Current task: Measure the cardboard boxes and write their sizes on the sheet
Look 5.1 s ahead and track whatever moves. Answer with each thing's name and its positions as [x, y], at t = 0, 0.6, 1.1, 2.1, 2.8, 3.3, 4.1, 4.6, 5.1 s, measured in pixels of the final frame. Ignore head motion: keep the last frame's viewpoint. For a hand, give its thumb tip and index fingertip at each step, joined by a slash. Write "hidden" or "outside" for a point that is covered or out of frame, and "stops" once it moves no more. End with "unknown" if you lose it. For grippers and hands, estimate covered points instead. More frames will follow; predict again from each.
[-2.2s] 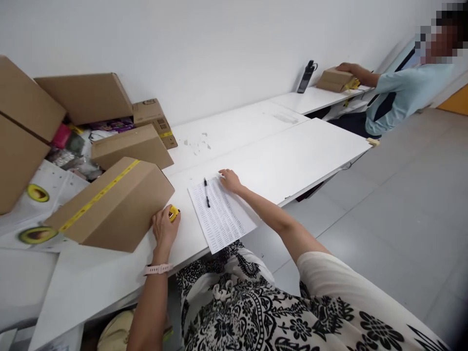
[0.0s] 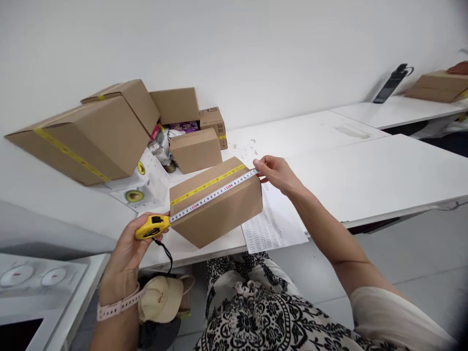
yellow tape measure: [152, 227] [176, 276] [182, 256] [159, 208] [157, 208] [158, 207] [177, 235] [233, 223] [241, 229]
flat cardboard box with yellow tape stripe: [216, 202] [218, 208] [215, 206] [208, 199] [199, 203] stops
left hand: [150, 216]/[158, 217] [184, 284]/[179, 275] [187, 259]/[182, 253] [159, 198]/[160, 201] [158, 198]/[158, 202] [159, 197]/[158, 202] [180, 234]/[181, 221] [228, 214]/[232, 208] [239, 219]/[239, 213]
right hand: [251, 160]/[260, 171] [279, 203]/[278, 207] [259, 201]/[260, 202] [231, 172]/[240, 178] [229, 172]/[238, 176] [229, 172]/[240, 178] [225, 156]/[236, 163] [197, 166]/[204, 168] [198, 171]/[205, 172]

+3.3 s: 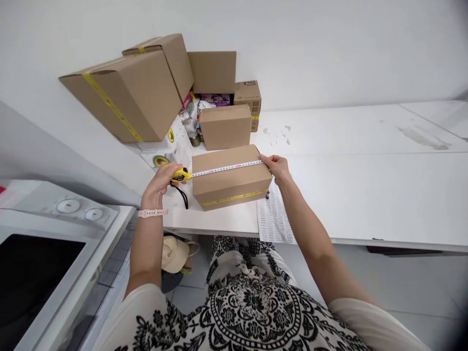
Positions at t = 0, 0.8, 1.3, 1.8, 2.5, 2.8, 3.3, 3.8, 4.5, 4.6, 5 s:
yellow tape measure: [181, 175] [197, 206] [251, 208] [259, 215] [258, 215] [258, 216] [207, 222] [199, 214] [240, 239] [241, 226] [241, 219]
left hand: [185, 166]/[183, 171] [204, 206]/[205, 193] [256, 198]/[258, 193] [267, 206]/[263, 199] [265, 206]/[262, 199] [266, 206]/[262, 199] [213, 222]/[204, 204] [200, 211]/[196, 197] [244, 231]/[251, 217] [245, 216]/[251, 207] [245, 207]/[251, 202]
right hand: [259, 155]/[268, 163] [261, 136]/[270, 146] [224, 142]/[231, 146] [224, 148]/[231, 150] [224, 148]/[231, 149] [224, 148]/[231, 150] [273, 148]/[268, 153] [269, 184]/[262, 178] [263, 148]/[255, 145] [252, 144]/[244, 142] [235, 144]/[229, 140]

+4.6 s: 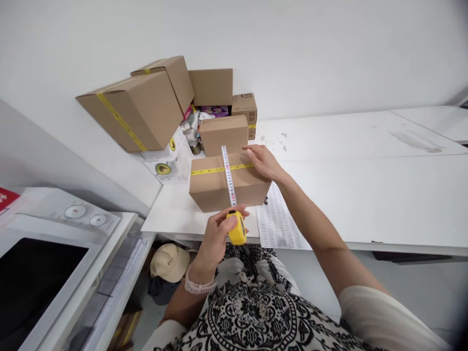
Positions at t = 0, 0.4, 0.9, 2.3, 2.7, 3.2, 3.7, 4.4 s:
black and clear pen: [266, 200] [266, 200] [266, 200] [266, 200] [266, 200] [301, 176] [314, 167] [314, 166]
yellow tape measure: [236, 227] [237, 221] [240, 226] [263, 231] [245, 212] [227, 195] [222, 195] [222, 195]
left hand: [239, 216]/[246, 209] [240, 209]/[246, 205] [242, 213]/[250, 209] [269, 246]/[245, 200] [251, 218]/[244, 196] [230, 198]/[229, 187] [285, 187]/[283, 175] [286, 188]/[283, 177]
right hand: [247, 151]/[240, 150] [232, 151]/[226, 148] [229, 152]/[227, 157] [274, 209]/[275, 204] [273, 186]/[274, 187] [291, 175]/[285, 174] [306, 170]/[296, 173] [294, 178]/[296, 182]

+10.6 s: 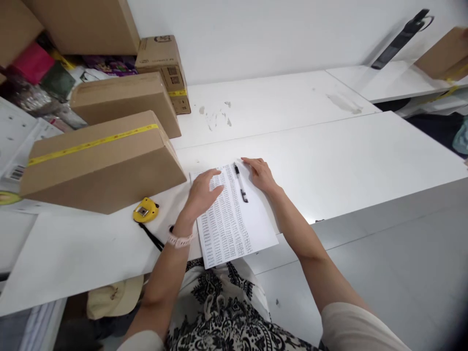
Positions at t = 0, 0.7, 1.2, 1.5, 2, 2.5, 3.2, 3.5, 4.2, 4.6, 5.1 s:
yellow tape measure: [146, 211] [152, 208] [186, 270] [165, 280] [154, 293] outside outside outside [35, 299] [1, 315] [17, 289]
flat cardboard box with yellow tape stripe: [104, 162] [104, 162] [104, 162] [104, 162] [104, 162] [104, 162] [96, 201] [146, 240] [167, 238] stops
left hand: [220, 186]/[221, 174] [159, 209]/[150, 198] [193, 280]/[183, 248] [174, 287]/[163, 254] [164, 296]/[157, 260] [26, 240]/[20, 215] outside outside/[12, 244] [11, 309]/[52, 265] outside/[27, 275] outside/[38, 257]
right hand: [253, 168]/[240, 160] [254, 162]/[248, 160] [181, 266]/[182, 252] [179, 268]/[188, 261] [225, 249]/[228, 259] [237, 159]/[246, 167] [142, 153]/[173, 165] [192, 189]/[214, 202] [200, 196]/[216, 195] stops

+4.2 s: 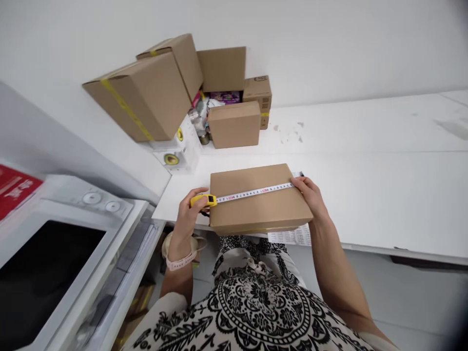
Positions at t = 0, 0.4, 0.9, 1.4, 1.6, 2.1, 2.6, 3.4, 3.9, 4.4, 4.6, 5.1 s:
yellow tape measure: [203, 201] [190, 202] [195, 195] [195, 194] [195, 195] [203, 237] [276, 273] [286, 282] [276, 283] [199, 248] [206, 240] [205, 232]
flat cardboard box with yellow tape stripe: [258, 199] [258, 199] [258, 199] [258, 199] [258, 199] [258, 199] [258, 199] [258, 199] [258, 199] [258, 199] [254, 199] [246, 177]
left hand: [207, 196]/[208, 190] [193, 196]/[194, 192] [197, 189]/[199, 186] [198, 189]/[200, 186] [198, 189]/[201, 186] [209, 249]/[217, 207] [293, 288]/[297, 248] [301, 300]/[302, 249] [292, 307]/[295, 254] [208, 251]/[193, 221] [209, 241]/[203, 217] [214, 234]/[204, 195]
right hand: [289, 177]/[295, 183] [287, 179]/[294, 185] [287, 179]/[294, 184] [287, 179]/[293, 185] [287, 180]/[296, 189] [310, 154]/[312, 162] [248, 171]/[257, 172] [252, 174]/[258, 169] [255, 158]/[265, 160] [306, 215]/[300, 201] [296, 229]/[288, 211] [289, 174]/[292, 169]

